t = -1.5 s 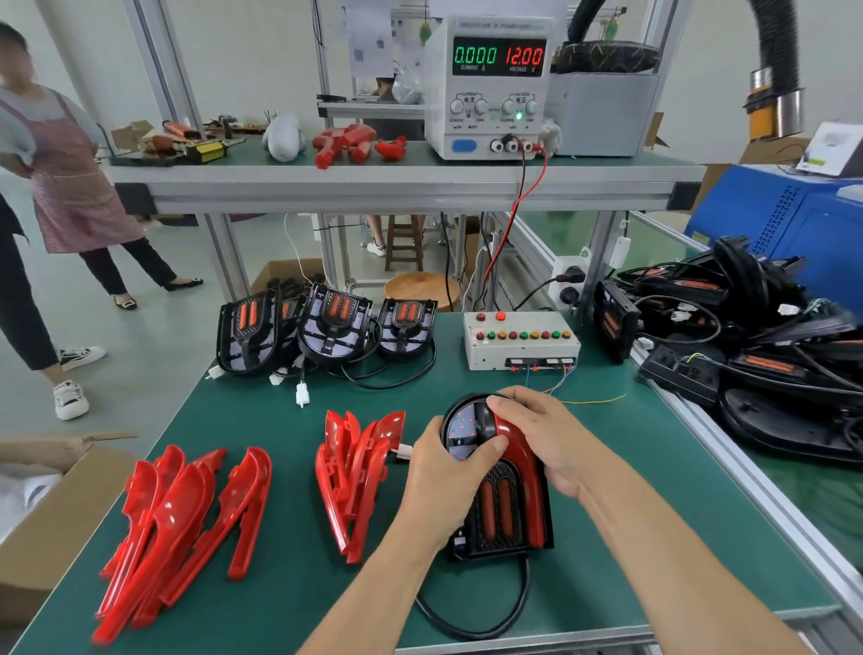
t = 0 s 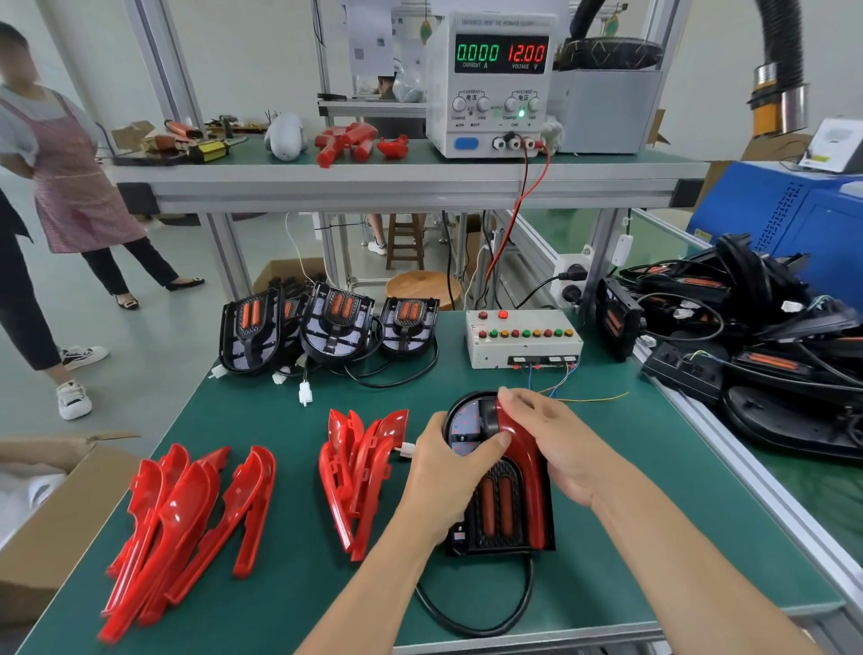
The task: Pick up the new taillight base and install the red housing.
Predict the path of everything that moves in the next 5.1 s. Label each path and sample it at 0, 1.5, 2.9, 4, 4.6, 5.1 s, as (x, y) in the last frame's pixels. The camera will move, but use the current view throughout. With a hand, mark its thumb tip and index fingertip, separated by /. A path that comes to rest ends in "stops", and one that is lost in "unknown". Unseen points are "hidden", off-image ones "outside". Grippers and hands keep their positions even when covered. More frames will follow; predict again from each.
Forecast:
black taillight base with cable: (495, 486) (505, 520) (498, 524) (507, 522) (521, 528) (512, 546)
red curved housing piece: (531, 477) (533, 540) (528, 540) (535, 537) (549, 549) (542, 572)
red curved housing piece: (224, 521) (216, 532) (495, 444) (482, 484) (494, 485) (501, 492)
left hand: (508, 436)/(484, 423) (275, 479)/(258, 466) (510, 379)/(533, 391) (445, 496)/(448, 508) (465, 467)/(494, 490) (509, 472)/(501, 507)
right hand: (497, 394)/(481, 402) (543, 486)/(565, 466) (514, 438)/(508, 389) (498, 476)/(483, 461) (517, 482)/(502, 466) (504, 498)/(490, 476)

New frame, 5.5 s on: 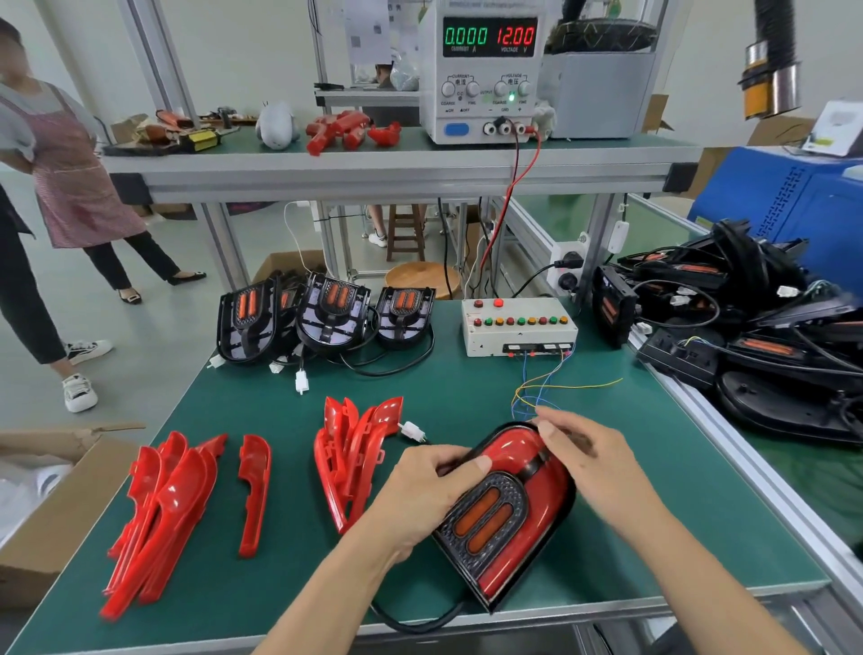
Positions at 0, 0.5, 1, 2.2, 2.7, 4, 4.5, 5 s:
red curved housing piece: (537, 521) (536, 519) (533, 516) (521, 529) (525, 535) (523, 531) stops
left hand: (490, 457)/(499, 466) (491, 458)/(502, 446) (488, 448)/(500, 448) (424, 462)/(436, 449) (443, 456)/(448, 455) (441, 455)/(443, 458) (436, 471)/(440, 461) (433, 471)/(439, 464)
right hand: (536, 427)/(526, 414) (508, 424)/(511, 432) (512, 414)/(512, 435) (517, 436)/(513, 448) (517, 449)/(518, 462) (537, 445)/(511, 457) stops

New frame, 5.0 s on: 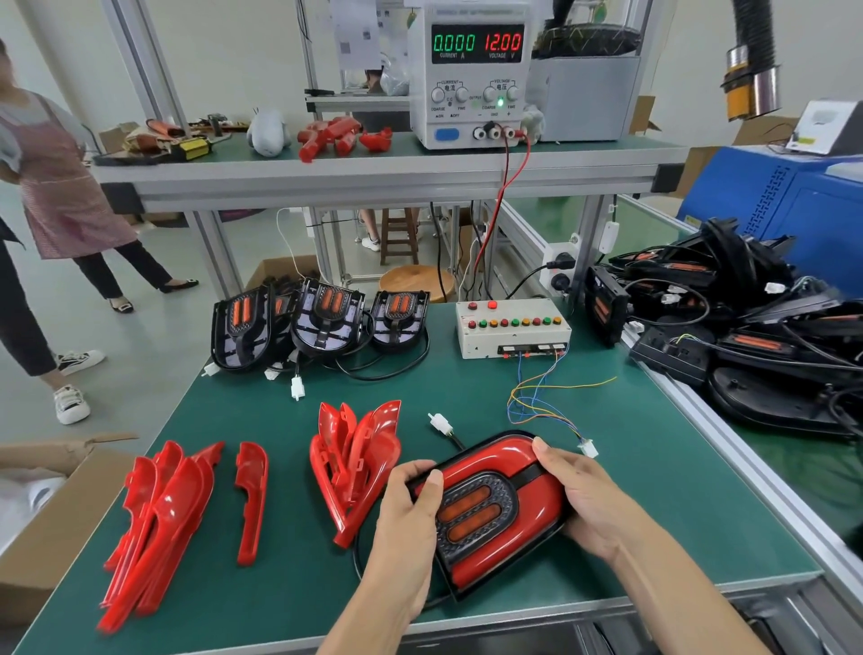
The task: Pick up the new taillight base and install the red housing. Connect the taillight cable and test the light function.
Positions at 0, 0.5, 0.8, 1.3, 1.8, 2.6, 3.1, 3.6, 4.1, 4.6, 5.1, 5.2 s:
black taillight base with cable: (484, 511) (488, 512) (489, 512) (488, 519) (495, 525) (500, 513) (512, 534) (498, 531) stops
red curved housing piece: (518, 529) (523, 530) (524, 531) (526, 538) (536, 540) (542, 527) (552, 542) (537, 530) stops
red curved housing piece: (475, 465) (476, 467) (475, 468) (471, 476) (473, 487) (479, 478) (481, 515) (480, 503) stops
white test connector with colored wires: (588, 448) (588, 448) (588, 448) (588, 448) (588, 448) (588, 448) (588, 448) (588, 448) (588, 448) (600, 444) (591, 426) (588, 421)
left hand: (431, 474)/(436, 466) (430, 480)/(441, 469) (434, 483)/(446, 474) (434, 496)/(444, 482) (454, 507)/(449, 483) (448, 519)/(457, 487) (454, 443)/(449, 427) (497, 431)/(487, 434) (541, 407)/(522, 433) (580, 413)/(604, 415) (593, 419)/(591, 421) (587, 412)/(593, 416)
right hand: (529, 442)/(504, 462) (528, 443)/(504, 461) (522, 448)/(509, 462) (508, 483)/(507, 451) (529, 443)/(512, 463) (523, 426)/(519, 448) (508, 430)/(525, 466) (490, 432)/(499, 449) (530, 429)/(529, 444) (583, 458)/(578, 468) (601, 456)/(594, 461) (598, 452)/(589, 456)

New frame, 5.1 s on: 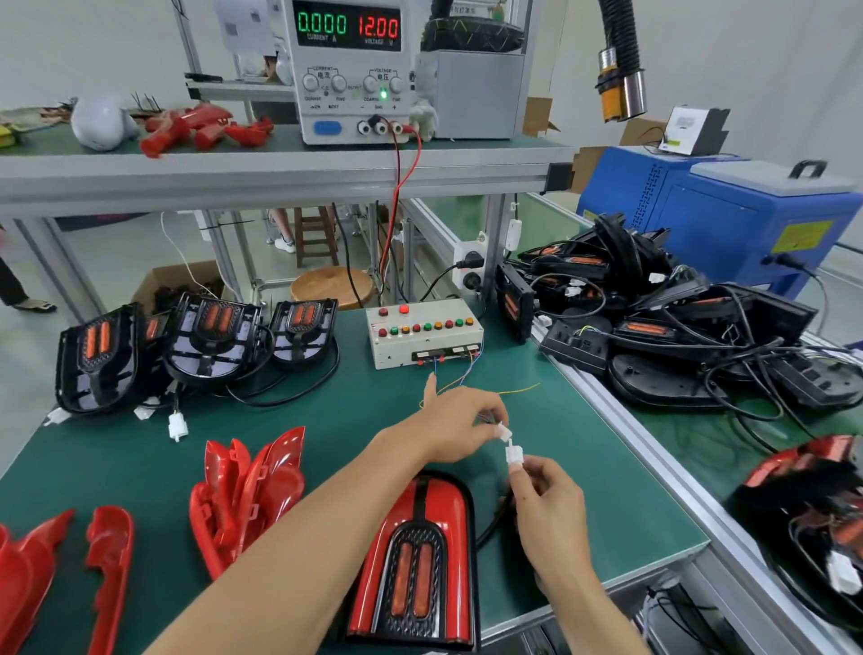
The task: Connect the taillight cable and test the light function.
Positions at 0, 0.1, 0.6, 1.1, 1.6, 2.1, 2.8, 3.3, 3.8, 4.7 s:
black taillight base with cable: (415, 558) (415, 558) (415, 558) (415, 558) (415, 558) (415, 558) (415, 558) (418, 560) (432, 518) (451, 489)
red curved housing piece: (454, 551) (454, 551) (454, 551) (454, 551) (454, 551) (454, 551) (454, 551) (456, 554) (471, 519) (487, 490)
red curved housing piece: (382, 548) (382, 548) (382, 548) (382, 548) (382, 548) (382, 548) (382, 548) (364, 548) (385, 490) (404, 470)
white test connector with colored wires: (503, 432) (500, 428) (498, 437) (497, 437) (493, 447) (489, 455) (485, 457) (478, 456) hidden hidden
left hand: (504, 424)/(504, 426) (498, 418)/(504, 421) (494, 423)/(507, 424) (490, 420)/(507, 423) (477, 442)/(502, 438) (478, 452)/(468, 445) (477, 465)/(478, 447) (402, 380)/(405, 381) (390, 370)/(393, 332) (380, 370)/(387, 337)
right hand: (514, 462)/(508, 467) (511, 459)/(502, 464) (505, 460)/(494, 466) (508, 461)/(497, 462) (504, 463)/(490, 464) (502, 468)/(489, 473) (496, 465)/(483, 465) (461, 521)/(462, 556) (477, 505)/(463, 506) (499, 481)/(482, 474)

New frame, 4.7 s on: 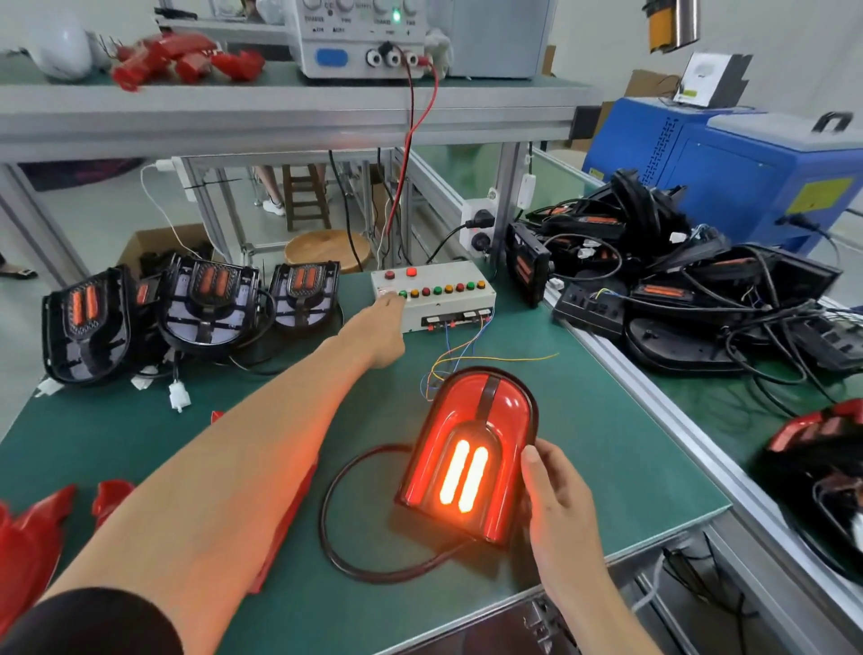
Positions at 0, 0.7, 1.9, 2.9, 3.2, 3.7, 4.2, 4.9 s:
black taillight base with cable: (471, 456) (469, 461) (470, 457) (471, 459) (469, 459) (464, 464) (440, 478) (440, 478)
red curved housing piece: (508, 458) (507, 464) (510, 461) (507, 465) (506, 464) (503, 468) (477, 475) (479, 474)
red curved housing piece: (437, 442) (436, 446) (437, 441) (439, 442) (436, 442) (431, 449) (407, 468) (408, 470)
white test connector with colored wires: (505, 426) (505, 426) (505, 426) (505, 426) (505, 426) (505, 426) (505, 426) (530, 412)
left hand: (390, 335)/(396, 301) (395, 334)/(411, 291) (389, 326)/(413, 289) (451, 315)/(472, 287) (454, 314)/(475, 286) (480, 312)/(481, 312) (489, 386)/(491, 390) (524, 366)/(515, 370)
right hand: (523, 449)/(506, 442) (521, 452)/(505, 441) (526, 451)/(509, 441) (525, 451)/(506, 438) (525, 453)/(504, 442) (520, 448)/(501, 438) (491, 445)/(477, 463) (529, 425)/(527, 418)

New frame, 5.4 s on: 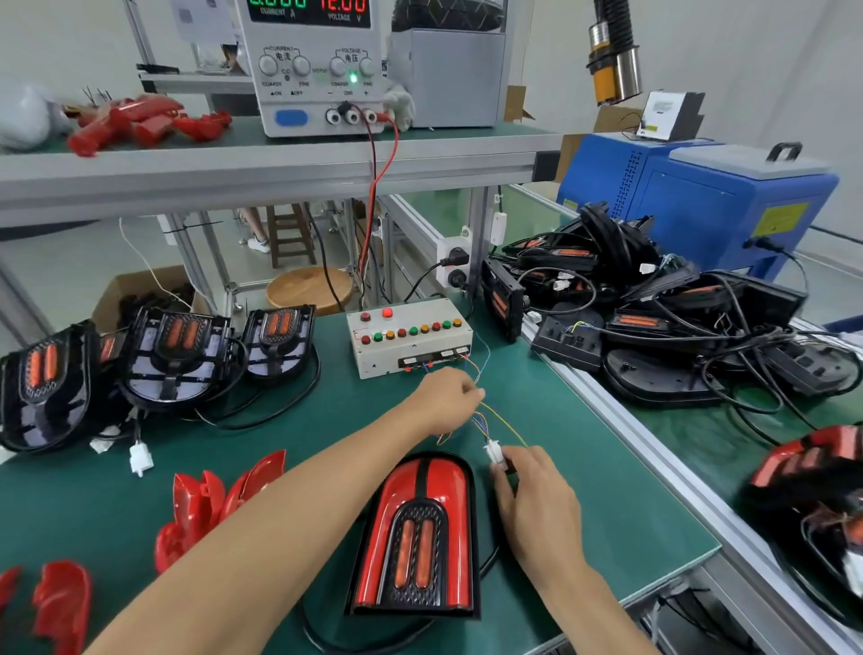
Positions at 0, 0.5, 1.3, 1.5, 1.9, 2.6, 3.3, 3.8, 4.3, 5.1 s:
black taillight base with cable: (418, 535) (418, 535) (418, 535) (418, 535) (418, 535) (417, 537) (439, 524) (454, 503) stops
red curved housing piece: (457, 528) (457, 528) (457, 528) (457, 528) (457, 528) (457, 530) (478, 516) (492, 500) stops
red curved housing piece: (384, 527) (384, 527) (384, 527) (384, 527) (384, 527) (382, 529) (402, 517) (419, 493) stops
left hand: (477, 389)/(466, 412) (475, 375)/(464, 382) (486, 434)/(475, 442) (479, 439)/(472, 435) (480, 438)/(467, 436) (445, 374)/(446, 362) (432, 363)/(441, 348) (422, 367)/(441, 351) (427, 361)/(441, 349) (427, 355)/(441, 345)
right hand: (496, 460)/(497, 461) (498, 451)/(498, 448) (506, 456)/(502, 458) (503, 457)/(498, 456) (502, 457)/(504, 465) (471, 492)/(465, 508) (485, 496)/(477, 476) (506, 481)/(495, 470) stops

